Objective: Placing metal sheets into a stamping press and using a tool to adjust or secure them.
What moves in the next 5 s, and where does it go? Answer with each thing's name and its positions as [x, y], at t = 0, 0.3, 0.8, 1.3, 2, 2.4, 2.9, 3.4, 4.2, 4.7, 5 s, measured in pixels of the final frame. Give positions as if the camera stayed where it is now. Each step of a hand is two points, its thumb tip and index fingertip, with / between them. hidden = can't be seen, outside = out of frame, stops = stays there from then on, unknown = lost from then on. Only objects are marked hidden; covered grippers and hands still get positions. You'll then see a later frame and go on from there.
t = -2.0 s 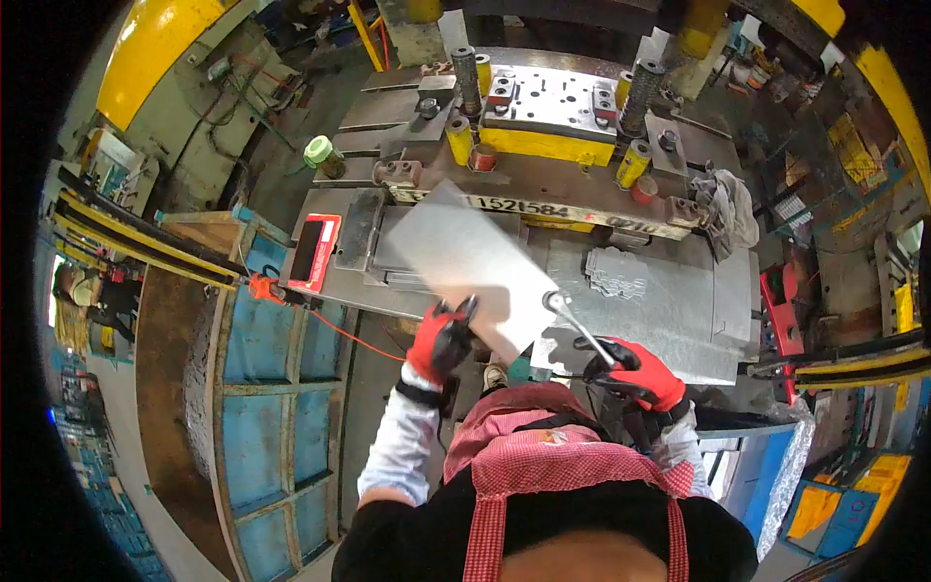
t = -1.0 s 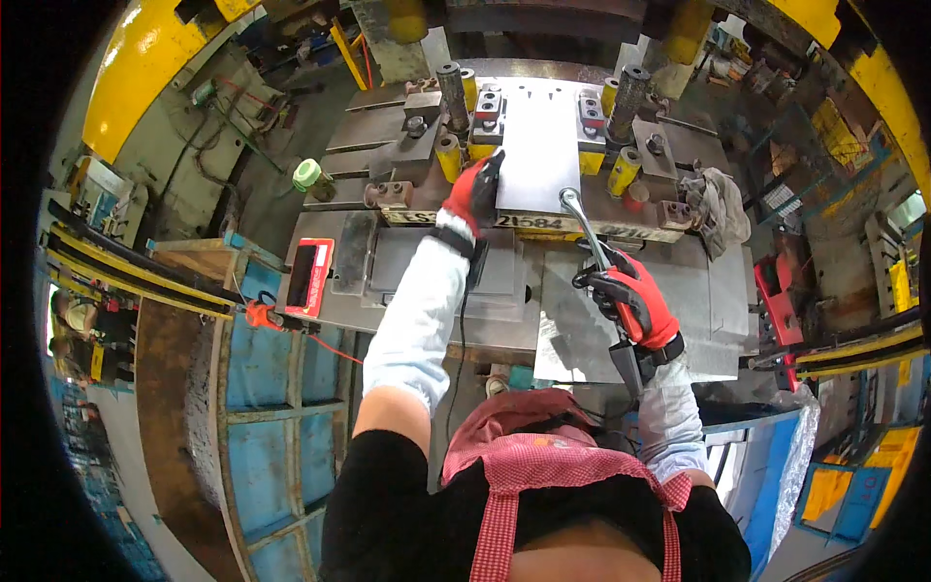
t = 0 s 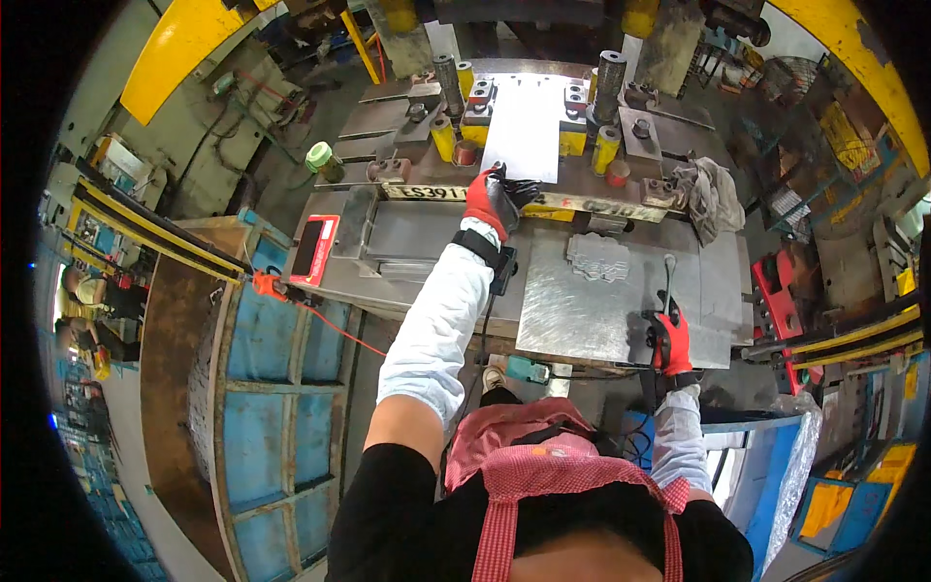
metal pickup wand with red handle: [668, 295] [670, 306] [670, 307] [670, 308] [672, 322] [664, 271] [566, 106] [622, 290] [676, 295] stops
rectangular metal sheet: [524, 129] [528, 130] [529, 128] [524, 146] [529, 129] [528, 128] [526, 137] [527, 135] [529, 111] stops
small stamped metal part: hidden hidden hidden hidden hidden hidden [527, 74] [594, 256] stops
left hand: [496, 162]/[514, 165] [499, 162]/[513, 162] [496, 161]/[512, 159] [491, 163]/[508, 161] [495, 161]/[513, 158] [504, 164]/[520, 165] [507, 167]/[529, 177] [505, 169]/[532, 180] [467, 240]/[468, 229] [463, 321]/[459, 296] [462, 319]/[459, 296]
right hand: [655, 313]/[661, 291] [655, 323]/[660, 304] [656, 323]/[661, 304] [656, 321]/[659, 305] [674, 339]/[661, 324] [652, 313]/[647, 292] [581, 151]/[569, 145] [623, 324]/[623, 310] [674, 314]/[660, 306] stops

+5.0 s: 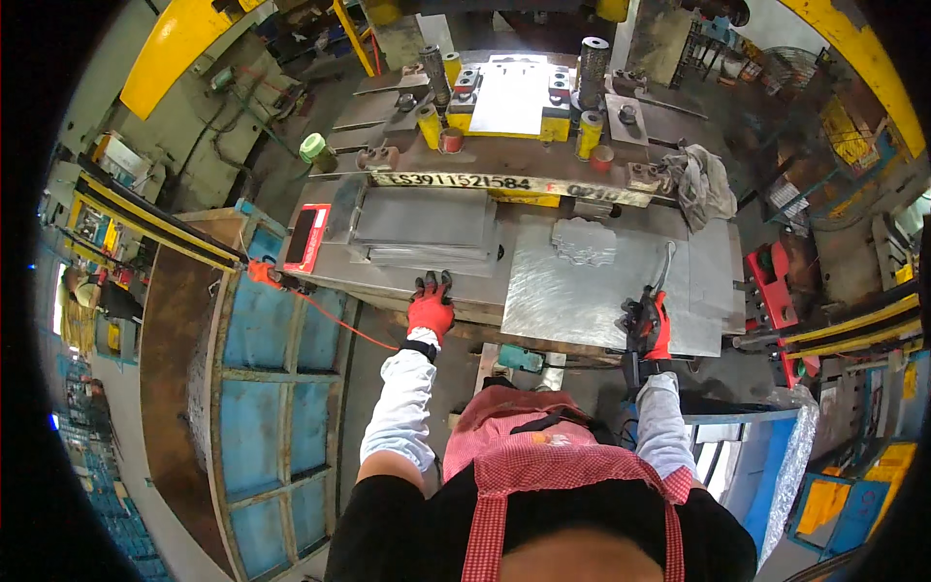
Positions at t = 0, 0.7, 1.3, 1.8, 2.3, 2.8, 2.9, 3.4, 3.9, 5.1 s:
metal pickup wand with red handle: [662, 282] [662, 281] [665, 284] [624, 191] [557, 90] [607, 269] [616, 266] [575, 237] [566, 172] [643, 279]
rectangular metal sheet: [512, 96] [512, 96] [512, 96] [512, 96] [512, 96] [508, 95] [508, 99] [470, 222] [521, 158] [509, 114]
small stamped metal part: hidden hidden hidden hidden [517, 57] [579, 237] stops
left hand: [449, 305]/[447, 282] [450, 305]/[444, 284] [449, 301]/[445, 280] [452, 305]/[448, 279] [460, 259]/[461, 249] [506, 128]/[519, 128] [496, 133]/[506, 133] [422, 174]/[431, 168] [435, 147]/[470, 152] [474, 149]/[496, 151]
right hand: [657, 296]/[644, 293] [649, 299]/[646, 293] [653, 298]/[645, 293] [613, 230]/[613, 216] [565, 149]/[561, 128] [607, 302]/[609, 292] [610, 301]/[614, 289] [590, 305]/[603, 246] [578, 210]/[573, 188] [633, 300]/[628, 302]

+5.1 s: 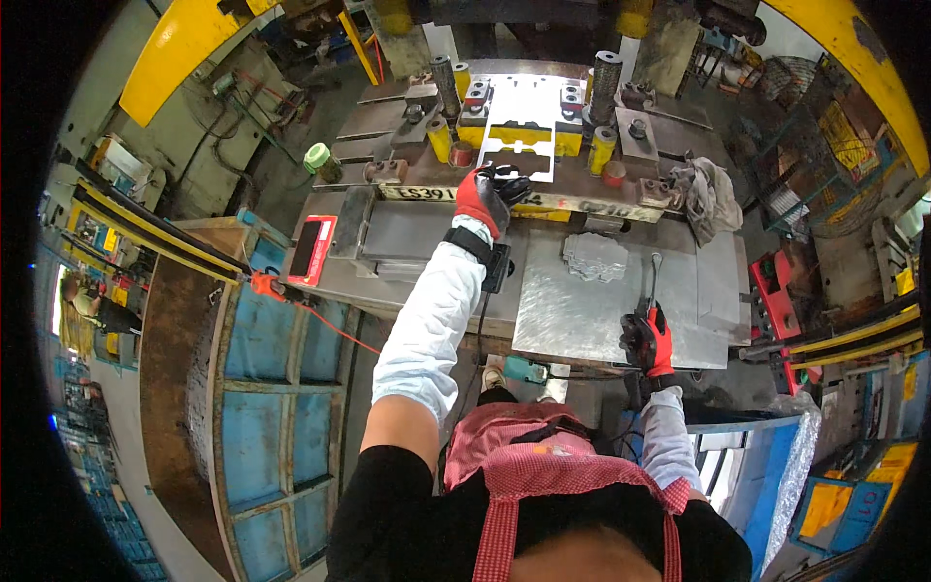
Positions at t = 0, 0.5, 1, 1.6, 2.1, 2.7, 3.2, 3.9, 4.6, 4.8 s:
metal pickup wand with red handle: [652, 294] [653, 294] [653, 294] [652, 294] [653, 290] [550, 109] [636, 273] [630, 251] [517, 230] [513, 240]
rectangular metal sheet: [521, 128] [523, 129] [522, 127] [512, 149] [519, 126] [524, 128] [523, 130] [242, 362] hidden hidden
small stamped metal part: hidden hidden hidden hidden hidden [527, 97] [614, 232] [594, 256] stops
left hand: [485, 163]/[507, 165] [485, 163]/[504, 164] [484, 163]/[506, 165] [485, 165]/[505, 162] [484, 159]/[505, 164] [493, 168]/[518, 169] [493, 171]/[516, 169] [237, 417]/[239, 403] [445, 324]/[456, 316] [427, 280]/[442, 268]
right hand: [642, 315]/[637, 317] [643, 314]/[639, 313] [646, 313]/[643, 312] [642, 312]/[642, 307] [645, 313]/[642, 313] [555, 126]/[547, 126] [631, 309]/[634, 285] [625, 289]/[623, 272] [533, 257]/[531, 244] [532, 279]/[527, 254]

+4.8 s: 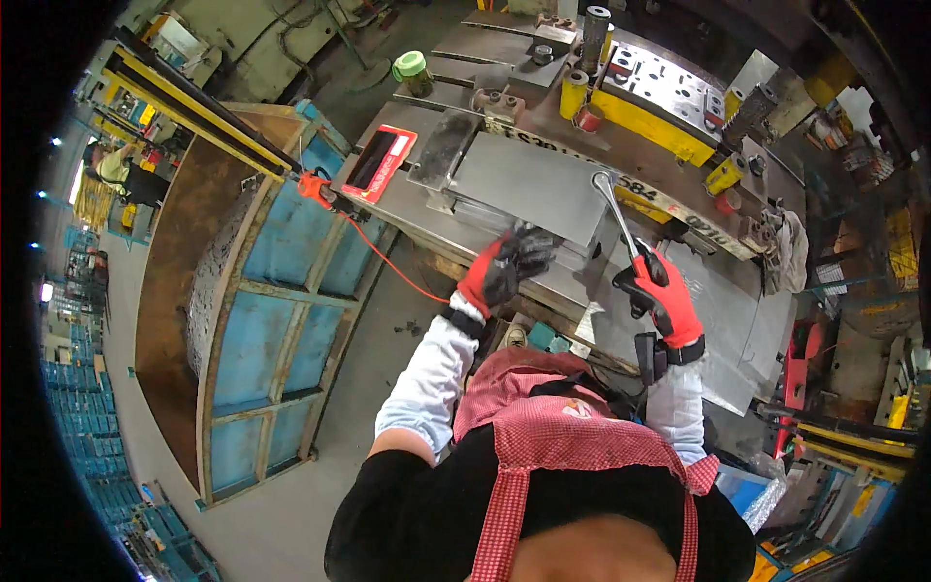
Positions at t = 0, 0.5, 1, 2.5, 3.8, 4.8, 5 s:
metal pickup wand with red handle: [626, 230] [664, 308] [681, 228] [720, 330] [719, 329] [710, 118] [722, 120]
rectangular metal sheet: [529, 188] [591, 194] [663, 119] [659, 118] [666, 121] [663, 114] [666, 130]
left hand: [516, 238]/[535, 229] [548, 219]/[565, 202] [618, 108]/[620, 113] [625, 140]/[636, 143] [628, 142]/[642, 144] [624, 145]/[645, 163] [631, 150]/[650, 169]
right hand: [634, 277]/[632, 248] [670, 368]/[668, 321] [674, 282]/[672, 258] [704, 344]/[705, 343] [706, 344]/[705, 343] [713, 172]/[708, 156] [714, 167]/[713, 150]

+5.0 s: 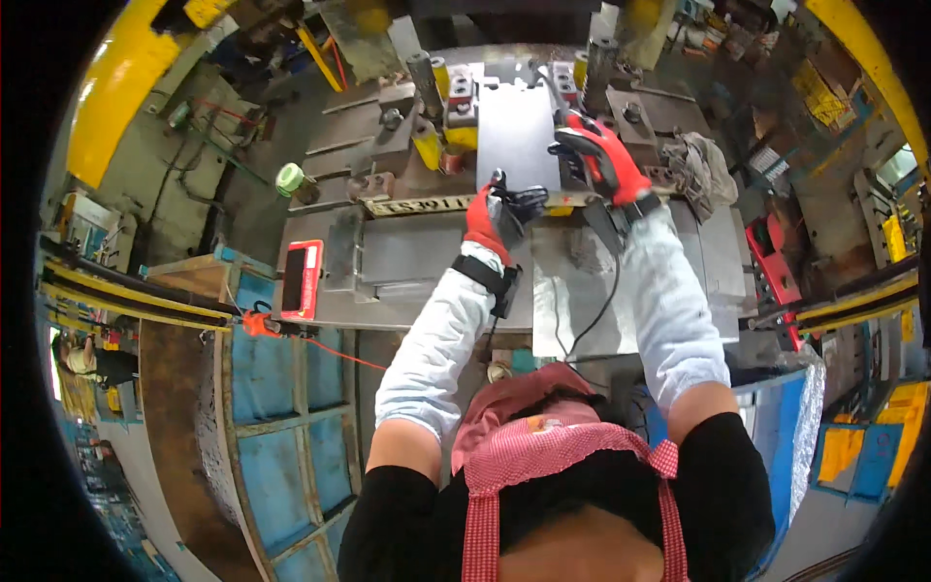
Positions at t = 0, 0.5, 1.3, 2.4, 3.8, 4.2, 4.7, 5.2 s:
metal pickup wand with red handle: [559, 100] [631, 274] [668, 284] [665, 284] [663, 255] [546, 99] [649, 268] [674, 262]
rectangular metal sheet: [516, 138] [518, 120] [513, 107] [513, 107] [513, 107] [513, 107] [513, 107] [517, 183]
small stamped metal part: [514, 68] [599, 246] [600, 250] [600, 250] [600, 250] [600, 250] [600, 250] hidden
small stamped metal part: hidden hidden hidden hidden hidden [509, 80] [620, 221] [597, 248]
left hand: [494, 174]/[522, 180] [495, 157]/[520, 160] [463, 316]/[449, 297] [463, 333]/[453, 309] [465, 334]/[453, 312] [470, 320]/[462, 305] [509, 160]/[527, 158] [427, 181]/[427, 166]
right hand: [573, 148]/[565, 133] [638, 301]/[636, 301] [662, 306]/[655, 307] [656, 307]/[655, 302] [653, 291]/[658, 262] [565, 125]/[555, 121] [650, 305]/[648, 278] [663, 309]/[676, 267]

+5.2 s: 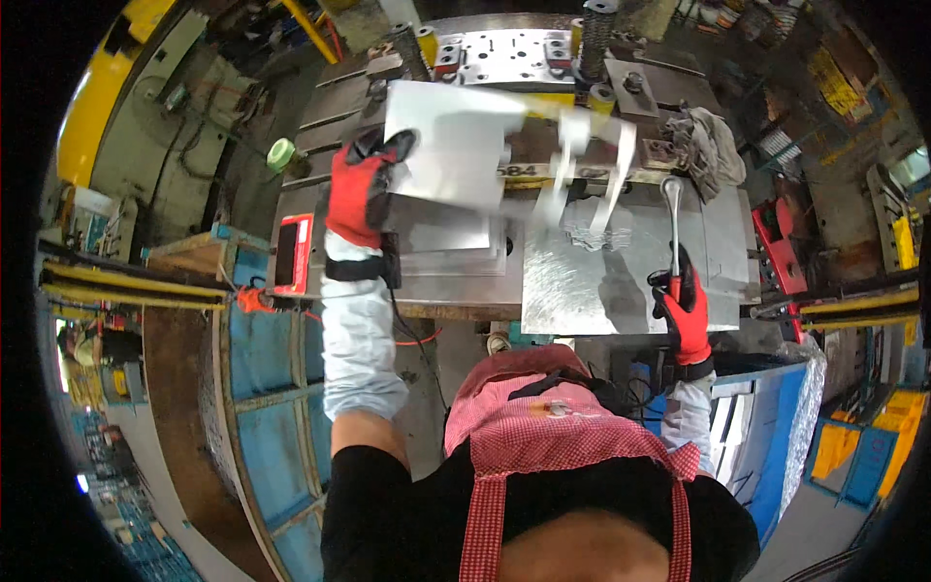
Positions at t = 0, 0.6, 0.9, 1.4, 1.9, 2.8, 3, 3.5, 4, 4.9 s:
metal pickup wand with red handle: [675, 243] [588, 198] [548, 93] [634, 179] [674, 266] [672, 268] [672, 268] [672, 268] [675, 265] [639, 203]
rectangular metal sheet: [502, 153] [536, 209] [505, 95] [496, 95] [503, 94] [501, 94] [497, 107] [500, 90] [506, 94] [475, 141]
left hand: [405, 152]/[406, 136] [420, 134]/[456, 129] [470, 153]/[511, 156] [473, 142]/[502, 142] [465, 138]/[491, 139] [464, 139]/[487, 138] [461, 140]/[485, 137] [462, 139]/[484, 135] [464, 138]/[491, 141] [452, 215]/[454, 206]
right hand: [660, 293]/[677, 249] [608, 249]/[595, 210] [564, 128]/[553, 121] [629, 217]/[633, 189] [664, 290]/[661, 283] [664, 286]/[661, 289] [664, 286]/[663, 290] [663, 288]/[663, 288] [660, 291]/[668, 272] [641, 239]/[639, 210]

